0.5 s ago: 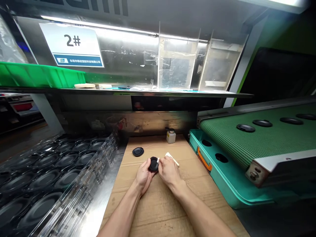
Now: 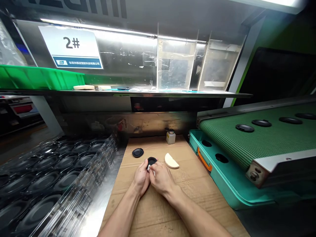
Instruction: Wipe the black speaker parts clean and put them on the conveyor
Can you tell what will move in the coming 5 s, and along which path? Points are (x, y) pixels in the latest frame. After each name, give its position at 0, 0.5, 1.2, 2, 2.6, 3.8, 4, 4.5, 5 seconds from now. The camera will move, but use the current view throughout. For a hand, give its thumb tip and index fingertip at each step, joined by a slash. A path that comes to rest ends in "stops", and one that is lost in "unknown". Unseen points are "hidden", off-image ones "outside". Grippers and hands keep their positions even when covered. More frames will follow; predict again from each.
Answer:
round black speaker part: (152, 163) (150, 164) (141, 160) (150, 164) stops
white cloth rag: (149, 167) (151, 168) (162, 190) stops
cream half-round sponge: (171, 161) (171, 161) (167, 159) (155, 159) (154, 168) (159, 172) (159, 164) (150, 172) (154, 167)
left hand: (149, 159)/(155, 158) (148, 159)/(153, 158) (137, 157)/(143, 153) (146, 158)/(153, 155) (145, 158)/(151, 156) (149, 159)/(153, 159) stops
right hand: (152, 171)/(149, 171) (154, 170)/(152, 171) (162, 166)/(167, 174) (154, 166)/(154, 156) (157, 166)/(154, 159) (159, 166)/(158, 166) (161, 159)/(160, 158) (152, 166)/(151, 163) (155, 163)/(156, 159)

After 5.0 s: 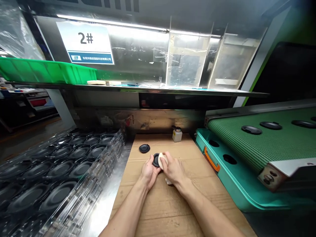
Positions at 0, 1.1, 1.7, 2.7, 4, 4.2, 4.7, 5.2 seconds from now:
round black speaker part: (157, 160) (158, 161) (159, 159) (163, 161) (165, 160) (165, 160) (160, 161) (161, 162)
cream half-round sponge: (161, 161) (159, 162) (161, 159) (165, 163) (171, 155) (170, 153) (161, 160) (161, 161)
right hand: (162, 158)/(163, 154) (162, 156)/(163, 150) (162, 158)/(162, 153) (166, 158)/(165, 159) (172, 153)/(171, 148) (169, 155)/(168, 152) (164, 156)/(164, 150) (163, 157)/(165, 150)

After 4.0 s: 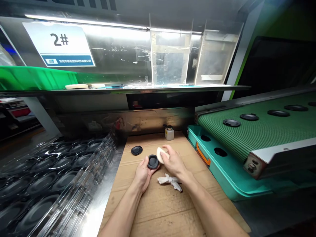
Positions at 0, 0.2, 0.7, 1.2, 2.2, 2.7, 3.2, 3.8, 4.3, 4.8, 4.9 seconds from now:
round black speaker part: (153, 162) (153, 162) (150, 164) (150, 165) (160, 161) (138, 163) (138, 169) (131, 182) stops
round black speaker part: (232, 123) (232, 123) (232, 123) (232, 123) (232, 123) (232, 123) (232, 123) (232, 123) (234, 121) (177, 152) (162, 161)
cream half-round sponge: (161, 155) (161, 154) (152, 162) (152, 163) (170, 154) (170, 154) (170, 155) (170, 153) (171, 151) (172, 150) (171, 153)
left hand: (150, 157)/(154, 157) (149, 157)/(153, 157) (148, 157)/(153, 156) (149, 158)/(154, 157) (167, 170)/(152, 149) (143, 160)/(142, 163) (146, 173)/(138, 165) (144, 171)/(136, 157) (239, 119)/(223, 118) (177, 153)/(178, 150) (162, 161)/(162, 159)
right hand: (162, 154)/(161, 149) (160, 156)/(159, 153) (154, 158)/(155, 151) (153, 158)/(156, 151) (171, 150)/(173, 152) (171, 151)/(173, 153) (171, 151)/(173, 153) (173, 150)/(173, 153) (177, 153)/(174, 153) (175, 150)/(174, 153) (174, 150)/(174, 154)

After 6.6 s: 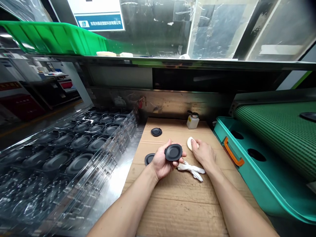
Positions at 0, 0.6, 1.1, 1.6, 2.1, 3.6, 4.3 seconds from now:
round black speaker part: (173, 153) (176, 150) (171, 153) (171, 152) (171, 151) (174, 149) (167, 143)
white cloth rag: (191, 170) (191, 170) (191, 170) (191, 170) (191, 170) (191, 170) (186, 161)
cream half-round sponge: (191, 144) (191, 143) (170, 148) (175, 150) (179, 153) (186, 145) (188, 147)
left hand: (171, 139)/(180, 146) (171, 139)/(182, 145) (163, 138)/(171, 144) (164, 137)/(171, 145) (165, 137)/(172, 145) (167, 136)/(177, 141) (162, 134)/(168, 136)
right hand: (193, 140)/(195, 143) (193, 140)/(195, 142) (173, 150)/(172, 143) (179, 152)/(175, 146) (180, 156)/(176, 150) (186, 143)/(187, 142) (179, 152)/(180, 155)

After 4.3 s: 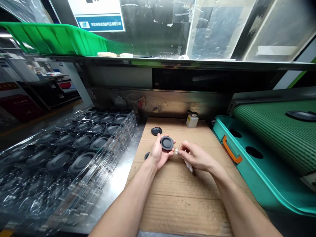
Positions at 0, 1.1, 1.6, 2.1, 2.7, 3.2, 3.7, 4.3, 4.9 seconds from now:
round black speaker part: (167, 144) (174, 150) (172, 148) (169, 145) (167, 148) (170, 145) stops
white cloth rag: (186, 161) (176, 145) (191, 151) (205, 188) stops
cream half-round sponge: (184, 146) (184, 146) (184, 146) (186, 147) (171, 146) (184, 140) (175, 139) (180, 140) (181, 149)
left hand: (162, 134)/(168, 137) (173, 141)/(175, 147) (169, 140)/(175, 142) (166, 138)/(172, 140) (165, 139)/(173, 141) (167, 139)/(174, 139) (168, 139)/(176, 138) (169, 138)/(176, 137) (166, 139)/(173, 137)
right hand: (179, 152)/(180, 155) (174, 150)/(174, 151) (186, 143)/(185, 146) (184, 151)/(186, 144) (173, 152)/(169, 147) (179, 144)/(183, 136) (174, 144)/(176, 144) (179, 142)/(181, 144) (179, 146)/(177, 146)

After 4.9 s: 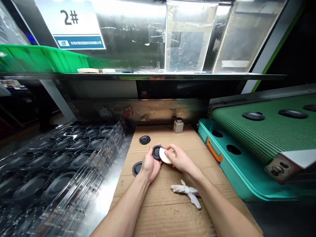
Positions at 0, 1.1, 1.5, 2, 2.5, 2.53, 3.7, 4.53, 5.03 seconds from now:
round black speaker part: (158, 153) (158, 155) (161, 153) (159, 154) (163, 154) (164, 154) (161, 152) (165, 146) (165, 147)
cream half-round sponge: (165, 156) (159, 154) (164, 146) (173, 147) (172, 149) (172, 149) (171, 150) (171, 152) (170, 152)
left hand: (153, 147)/(159, 144) (155, 146)/(164, 146) (156, 147)/(164, 146) (155, 146)/(161, 146) (171, 158)/(161, 141) (172, 159)/(161, 141) (169, 158)/(158, 140) (166, 154)/(158, 142) (160, 149)/(162, 149)
right hand: (165, 153)/(164, 153) (163, 150)/(161, 149) (164, 148)/(165, 147) (177, 143)/(178, 144) (175, 146)/(176, 146) (175, 146)/(176, 146) (173, 150)/(170, 137) (174, 148)/(167, 143) (174, 149)/(167, 143)

